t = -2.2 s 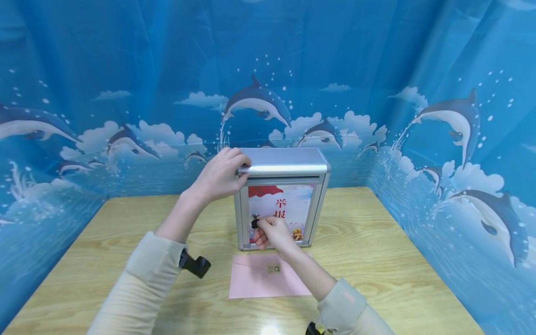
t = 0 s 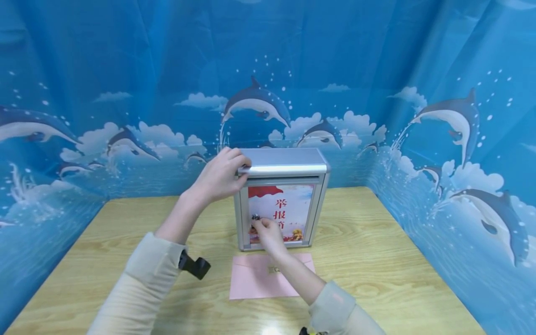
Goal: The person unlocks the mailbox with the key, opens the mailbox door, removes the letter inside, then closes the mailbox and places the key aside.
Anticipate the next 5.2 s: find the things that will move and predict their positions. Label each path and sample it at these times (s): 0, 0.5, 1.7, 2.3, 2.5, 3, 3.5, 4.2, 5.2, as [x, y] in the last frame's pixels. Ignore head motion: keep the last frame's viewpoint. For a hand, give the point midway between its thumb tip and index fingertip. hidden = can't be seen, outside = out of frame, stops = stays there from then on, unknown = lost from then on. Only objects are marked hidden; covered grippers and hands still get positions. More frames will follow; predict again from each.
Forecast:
bunch of black-headed keys: [255, 221] [255, 221] [254, 226] [254, 230] [253, 235] [255, 246] [273, 258] [309, 258] hidden
right hand: [251, 226] [251, 227] [252, 232] [255, 237] [252, 243] [253, 256] [274, 262] [311, 263] unknown

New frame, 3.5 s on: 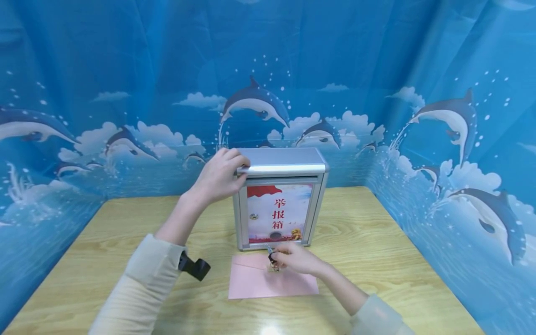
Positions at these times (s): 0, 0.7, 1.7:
bunch of black-headed keys: [272, 258] [308, 258] hidden
right hand: [273, 262] [310, 262] unknown

